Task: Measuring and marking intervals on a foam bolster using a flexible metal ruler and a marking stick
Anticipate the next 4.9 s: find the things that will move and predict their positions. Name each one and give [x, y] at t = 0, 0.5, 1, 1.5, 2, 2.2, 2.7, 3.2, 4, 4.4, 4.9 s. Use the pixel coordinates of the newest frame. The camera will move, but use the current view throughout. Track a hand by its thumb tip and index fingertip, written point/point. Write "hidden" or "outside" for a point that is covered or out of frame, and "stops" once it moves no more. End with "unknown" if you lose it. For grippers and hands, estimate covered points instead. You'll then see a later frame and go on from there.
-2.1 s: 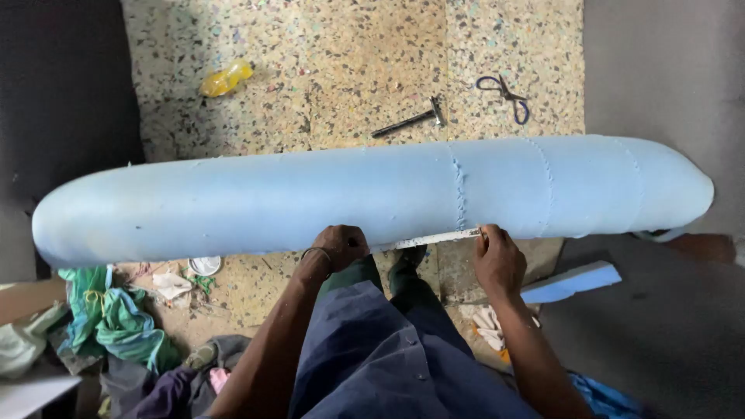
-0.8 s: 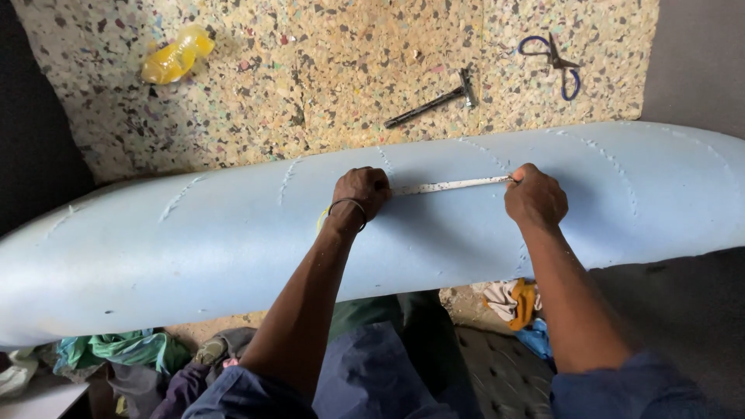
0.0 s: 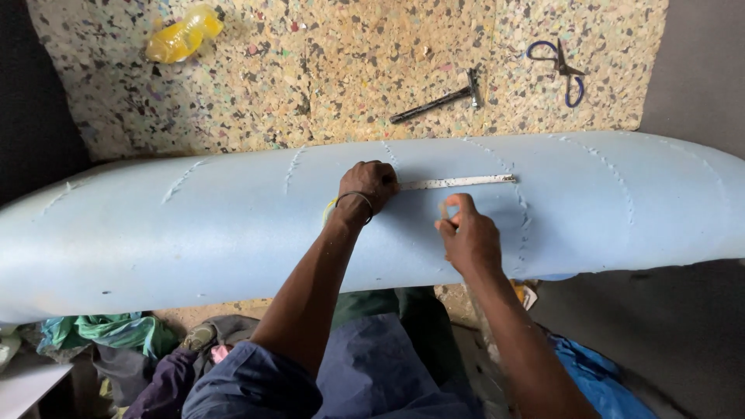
white metal measuring tape: [454, 182] [456, 182] [457, 181] [457, 181] [456, 183] [456, 181] [454, 165] [455, 165] [460, 237] [462, 239] [470, 237]
thin flat marking stick: [477, 297] [486, 269] [495, 239] [477, 233] [459, 246] [463, 258] [460, 245] [462, 256] [474, 373] [506, 368] [444, 336]
left hand: [395, 184]/[392, 184] [396, 188]/[393, 185] [398, 187]/[394, 185] [397, 188]/[394, 185] [397, 187]/[394, 184] [396, 188]/[393, 185] [394, 182]/[391, 180] [394, 180]/[390, 180] [397, 239]/[394, 240] [402, 240]/[396, 238] [406, 235]/[402, 234]
right hand: [446, 223]/[450, 205] [441, 220]/[437, 201] [423, 200]/[417, 186] [419, 195]/[414, 189] [417, 204]/[409, 189] [420, 212]/[410, 197] [415, 200]/[408, 185] [419, 212]/[411, 195] [472, 338]/[460, 309] [507, 354]/[508, 327] [439, 302]/[445, 298]

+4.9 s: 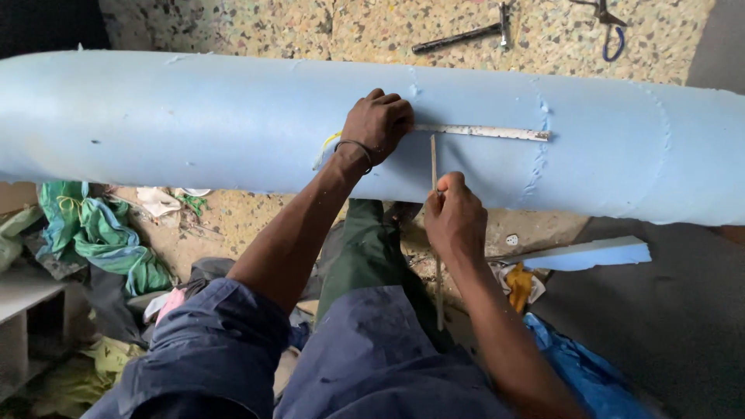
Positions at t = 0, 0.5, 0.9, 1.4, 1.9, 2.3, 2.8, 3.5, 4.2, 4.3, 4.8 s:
white metal measuring tape: [480, 132] [481, 130] [483, 124] [489, 90] [486, 115] [479, 175] [476, 177] [464, 176] [452, 176] [454, 174] [460, 169]
thin flat marking stick: [436, 230] [429, 223] [428, 224] [432, 212] [443, 253] [453, 283] [445, 285] [411, 244] [398, 240] [398, 244] [403, 246]
left hand: [411, 125]/[406, 122] [413, 123]/[409, 119] [411, 121]/[408, 119] [407, 110]/[403, 108] [409, 120]/[403, 119] [417, 166]/[403, 168] [417, 172]/[406, 172] [402, 167]/[390, 173] [394, 166]/[385, 173] stops
right hand: [436, 192]/[443, 189] [423, 182]/[429, 173] [422, 185]/[429, 176] [426, 167]/[428, 160] [435, 236]/[439, 230] [447, 270]/[453, 262] [443, 257]/[451, 254] [409, 228]/[413, 229] [397, 225]/[400, 226] [396, 231]/[400, 232] [402, 234]/[404, 234]

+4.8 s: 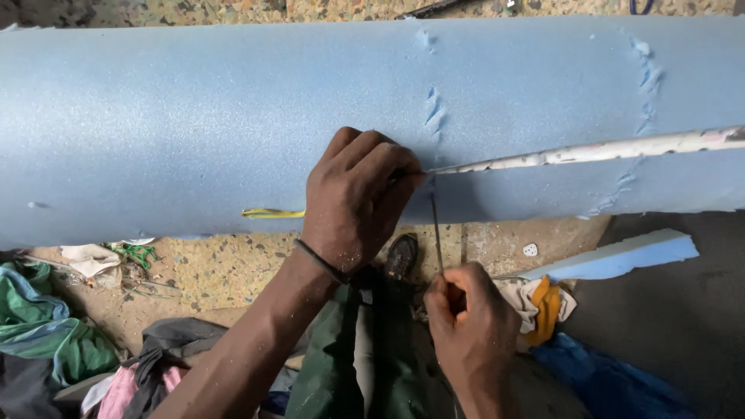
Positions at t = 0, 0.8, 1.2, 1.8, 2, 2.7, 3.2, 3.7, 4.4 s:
white metal measuring tape: [576, 152] [525, 223] [529, 222] [523, 222] [527, 214] [558, 166] [541, 136] outside outside
thin flat marking stick: [446, 303] [444, 352] [469, 332] [436, 317] [433, 316] [428, 324] [442, 317] [542, 218] [523, 270]
left hand: [424, 165]/[411, 175] [428, 219]/[417, 231] [423, 212]/[418, 231] [420, 213]/[412, 229] [420, 212]/[409, 229] [415, 205]/[404, 208] [394, 186]/[391, 188] [327, 89]/[308, 100] [338, 94]/[313, 99]
right hand: [440, 282]/[443, 283] [432, 330]/[433, 325] [465, 314]/[468, 314] [430, 293]/[433, 296] [430, 291]/[431, 294] [424, 295]/[427, 294] [441, 308]/[444, 306] [496, 128]/[484, 85] [487, 183]/[475, 126]

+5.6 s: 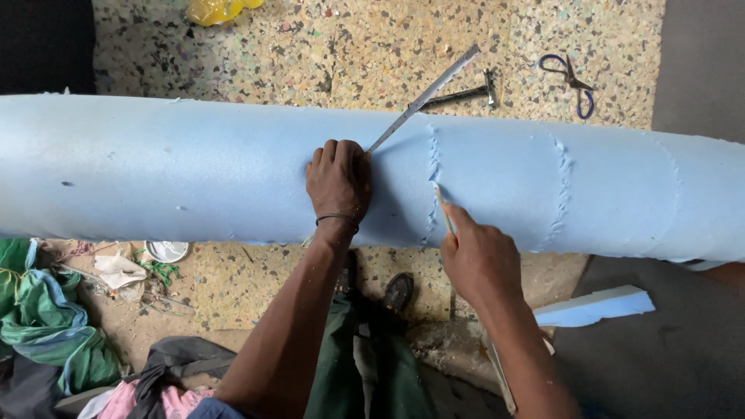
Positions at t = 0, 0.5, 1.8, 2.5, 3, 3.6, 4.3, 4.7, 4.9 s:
white metal measuring tape: [420, 101] [418, 103] [427, 115] [356, 119] [358, 116] [363, 116] [355, 112] stops
thin flat marking stick: [473, 293] [453, 227] [451, 211] [451, 219] [451, 220] [325, 187] [382, 64] [340, 148] [317, 152]
left hand: [368, 157]/[352, 158] [366, 157]/[352, 159] [353, 164]/[347, 164] [280, 112]/[280, 115] [287, 110]/[287, 113] [293, 112]/[293, 116] [286, 112]/[281, 120] [283, 107]/[275, 119] [287, 113]/[278, 121]
right hand: [454, 236]/[448, 204] [454, 199]/[452, 198] [446, 175]/[447, 182] [451, 181]/[452, 187] [452, 181]/[455, 187] [314, 156]/[317, 128] [321, 103]/[323, 107] [291, 105]/[299, 96] [281, 111]/[285, 108]

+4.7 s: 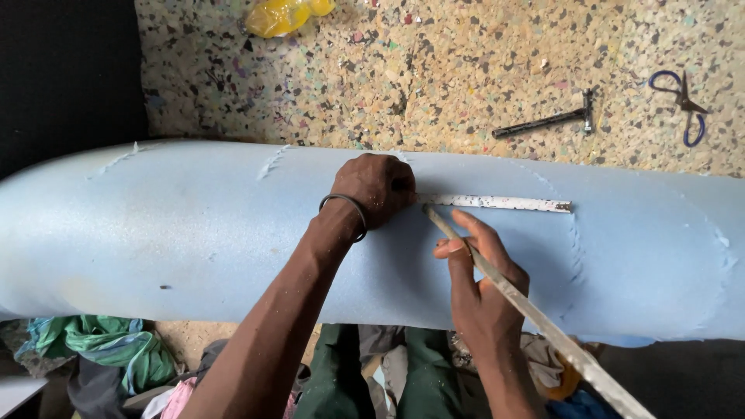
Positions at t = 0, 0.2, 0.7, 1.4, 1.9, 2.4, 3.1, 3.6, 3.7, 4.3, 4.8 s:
white metal measuring tape: [494, 203] [491, 204] [494, 204] [490, 113] [489, 106] [489, 111] [504, 271] [506, 273] [503, 271] [499, 275] [496, 275]
thin flat marking stick: [530, 311] [498, 311] [475, 295] [485, 295] [505, 292] [520, 293] [476, 417] outside [474, 411] [431, 384] [426, 394]
left hand: [404, 190]/[389, 198] [406, 195]/[391, 199] [408, 196]/[404, 200] [399, 167]/[390, 175] [399, 163]/[391, 173] [400, 164]/[390, 173] [410, 265]/[404, 275] [414, 262]/[408, 271] [415, 262]/[403, 268] [411, 258]/[401, 263] [407, 258]/[397, 266]
right hand: [457, 240]/[454, 214] [444, 246]/[438, 229] [442, 241]/[439, 217] [444, 234]/[433, 214] [448, 235]/[432, 219] [441, 224]/[428, 208] [458, 399]/[452, 342] [484, 398]/[484, 349] [471, 381]/[484, 326] [422, 346]/[427, 340] [418, 357]/[422, 350]

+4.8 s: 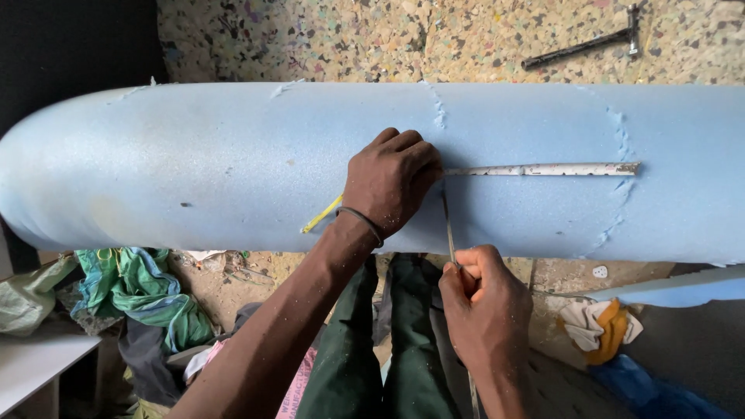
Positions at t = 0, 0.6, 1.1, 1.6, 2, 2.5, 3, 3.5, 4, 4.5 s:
white metal measuring tape: [539, 170] [569, 126] [581, 109] [582, 60] [578, 66] [572, 74] [576, 147] [537, 212] stops
thin flat marking stick: [461, 305] [467, 291] [475, 293] [495, 288] [480, 306] [466, 303] [467, 329] [506, 346] [578, 291] [564, 284]
left hand: [436, 162]/[426, 173] [436, 154]/[425, 154] [438, 148]/[427, 153] [429, 136]/[419, 148] [429, 139]/[419, 148] [429, 141]/[418, 150] [438, 166]/[428, 165] [442, 206]/[430, 208] [445, 202]/[435, 207] [428, 202]/[430, 205]
right hand: [452, 268]/[456, 262] [453, 238]/[457, 238] [459, 222]/[463, 181] [462, 180]/[456, 149] [457, 240]/[451, 197] [453, 246]/[451, 199] [460, 305]/[483, 258] [509, 325]/[510, 315] [584, 247]/[595, 250] [577, 255]/[586, 254]

